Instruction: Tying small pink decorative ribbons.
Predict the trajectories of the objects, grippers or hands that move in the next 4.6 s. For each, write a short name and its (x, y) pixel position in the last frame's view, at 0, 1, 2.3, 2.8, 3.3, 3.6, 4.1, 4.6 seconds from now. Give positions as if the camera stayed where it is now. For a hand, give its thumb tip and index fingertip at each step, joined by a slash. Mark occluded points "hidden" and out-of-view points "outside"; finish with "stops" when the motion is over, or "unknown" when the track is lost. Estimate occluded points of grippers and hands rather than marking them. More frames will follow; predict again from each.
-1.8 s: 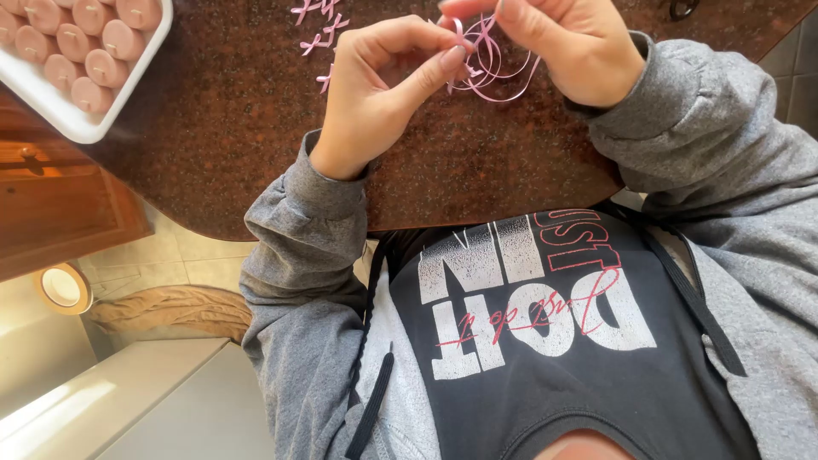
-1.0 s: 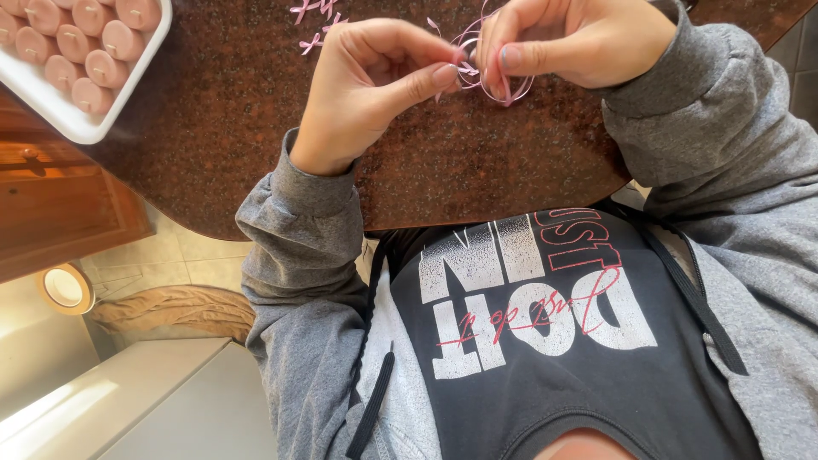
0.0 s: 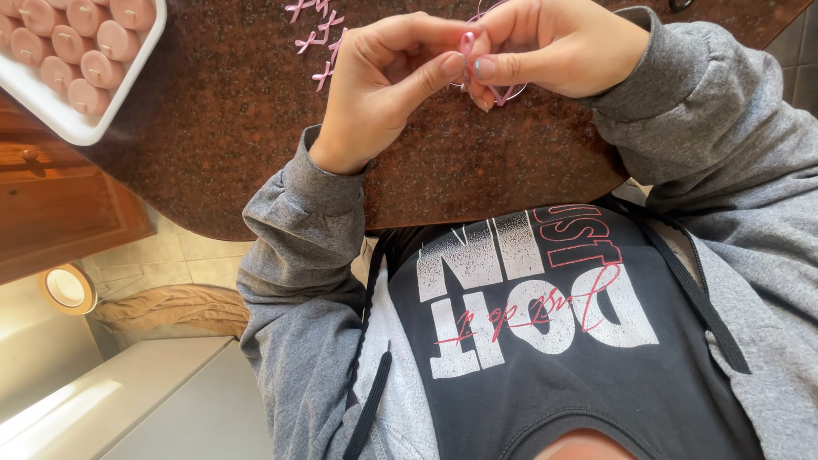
left hand: (465, 63)/(476, 39) (442, 44)/(449, 50) (453, 42)/(458, 40) (452, 41)/(460, 40) (435, 32)/(441, 33) (428, 29)/(435, 32) (455, 59)/(461, 55) (454, 53)/(460, 54)
right hand: (473, 72)/(474, 93) (511, 38)/(505, 46) (495, 31)/(464, 37) (475, 35)/(467, 23) unknown

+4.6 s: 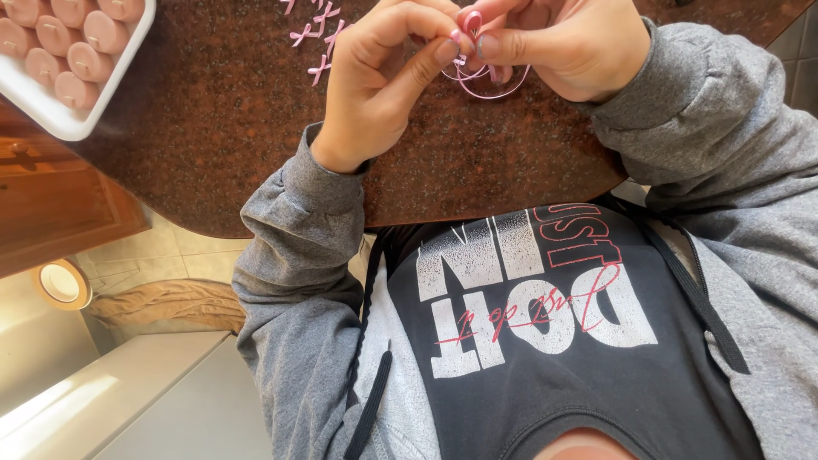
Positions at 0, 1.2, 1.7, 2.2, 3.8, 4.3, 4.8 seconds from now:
long thin pink ribbon: (470, 46) (476, 46) (472, 55) (477, 56) (470, 56) (464, 64) (467, 67)
left hand: (454, 44)/(461, 45) (453, 40)/(465, 29) (453, 34)/(456, 38) (463, 46)/(460, 54) (463, 56)/(460, 61) (463, 74)/(459, 78) (461, 90)/(468, 75)

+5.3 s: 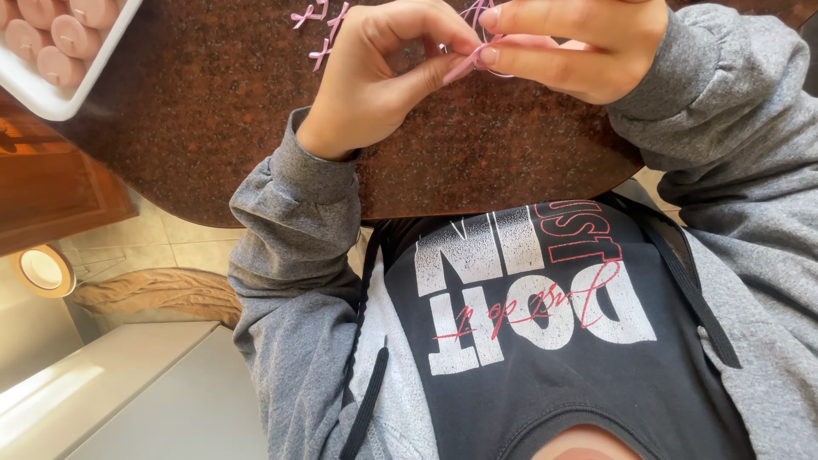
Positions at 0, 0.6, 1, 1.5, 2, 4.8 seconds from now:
long thin pink ribbon: (473, 54) (474, 44) (475, 44) (475, 49) (478, 41) (498, 41)
left hand: (474, 57)/(475, 59) (474, 46)/(473, 45) (469, 50)/(475, 39) (479, 54)/(475, 57) (474, 20)/(431, 35) (461, 14)/(465, 2)
right hand: (505, 44)/(487, 56) (507, 40)/(483, 43) (508, 34)/(488, 45) (509, 48)/(487, 51) (484, 18)/(462, 27) (488, 2)/(543, 39)

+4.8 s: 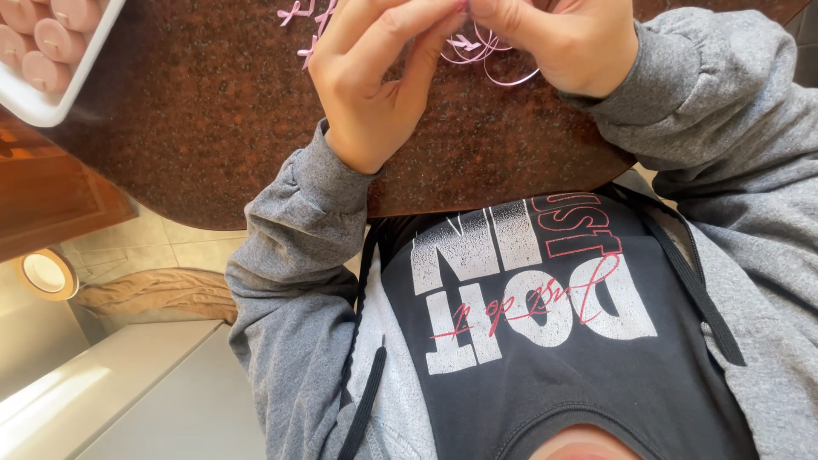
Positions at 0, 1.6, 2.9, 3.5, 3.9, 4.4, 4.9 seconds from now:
long thin pink ribbon: (486, 38) (480, 24) (475, 28) (468, 16) (470, 17) (476, 79) (459, 95)
left hand: (446, 13)/outside (455, 20)/(437, 18) (473, 52)/(463, 43) (447, 26)/(453, 27) (445, 55)/(439, 65) (473, 162)/(475, 157) (458, 143)/(465, 118)
right hand: outside/(533, 35) outside/(498, 31) (488, 3)/(488, 12) outside/(478, 18) unknown

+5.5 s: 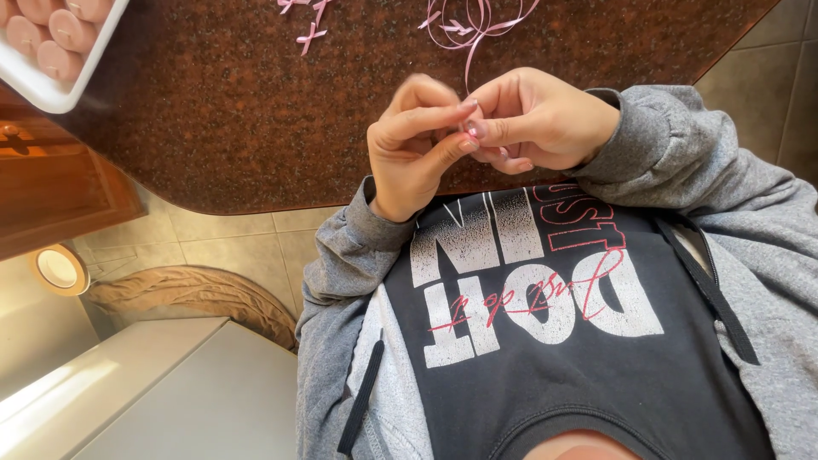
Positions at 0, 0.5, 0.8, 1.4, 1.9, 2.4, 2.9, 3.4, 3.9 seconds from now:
long thin pink ribbon: (468, 84) (469, 93) (471, 96) (476, 73) (481, 74) (471, 73) (471, 90) (459, 103) (461, 103)
left hand: (473, 135)/(469, 109) (450, 134)/(448, 137) (453, 137)/(453, 141) (468, 149)/(475, 139) (471, 153)/(483, 145) (448, 132)/(451, 135) (417, 130)/(417, 133) (448, 135)/(448, 135) (463, 132)/(461, 127)
right hand: (471, 134)/(470, 145) (467, 145)/(461, 151) (472, 136)/(460, 153) (476, 143)/(477, 159) (485, 153)/(490, 170) (473, 124)/(459, 144) (472, 130)/(471, 133) (483, 137)/(477, 125) (469, 119)/(473, 114)

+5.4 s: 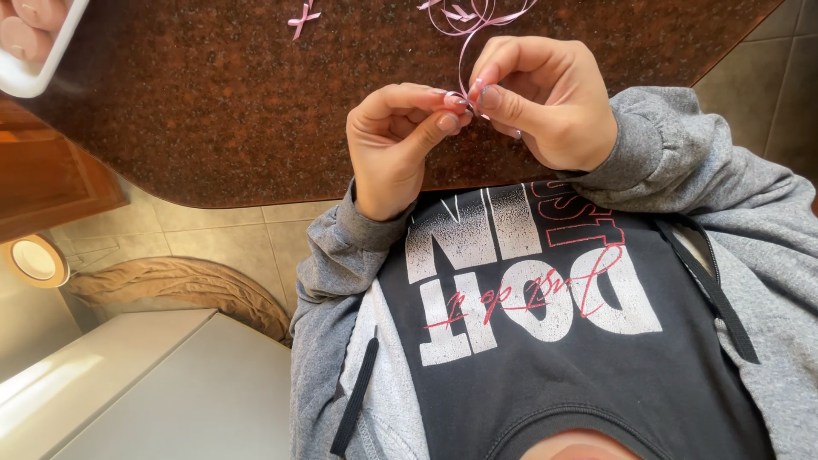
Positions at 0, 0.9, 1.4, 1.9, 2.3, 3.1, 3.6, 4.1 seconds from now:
left hand: (454, 119)/(442, 103) (467, 141)/(474, 127) (457, 137)/(468, 126) (458, 121)/(461, 97) (459, 123)/(460, 109) (456, 104)/(464, 103) (446, 100)/(445, 107) (468, 143)/(462, 146)
right hand: (479, 96)/(480, 93) (498, 83)/(504, 84) (498, 85)/(504, 86) (479, 107)/(481, 104) (477, 113)/(483, 110) (472, 88)/(475, 93) (463, 107)/(459, 95) (490, 141)/(469, 135)

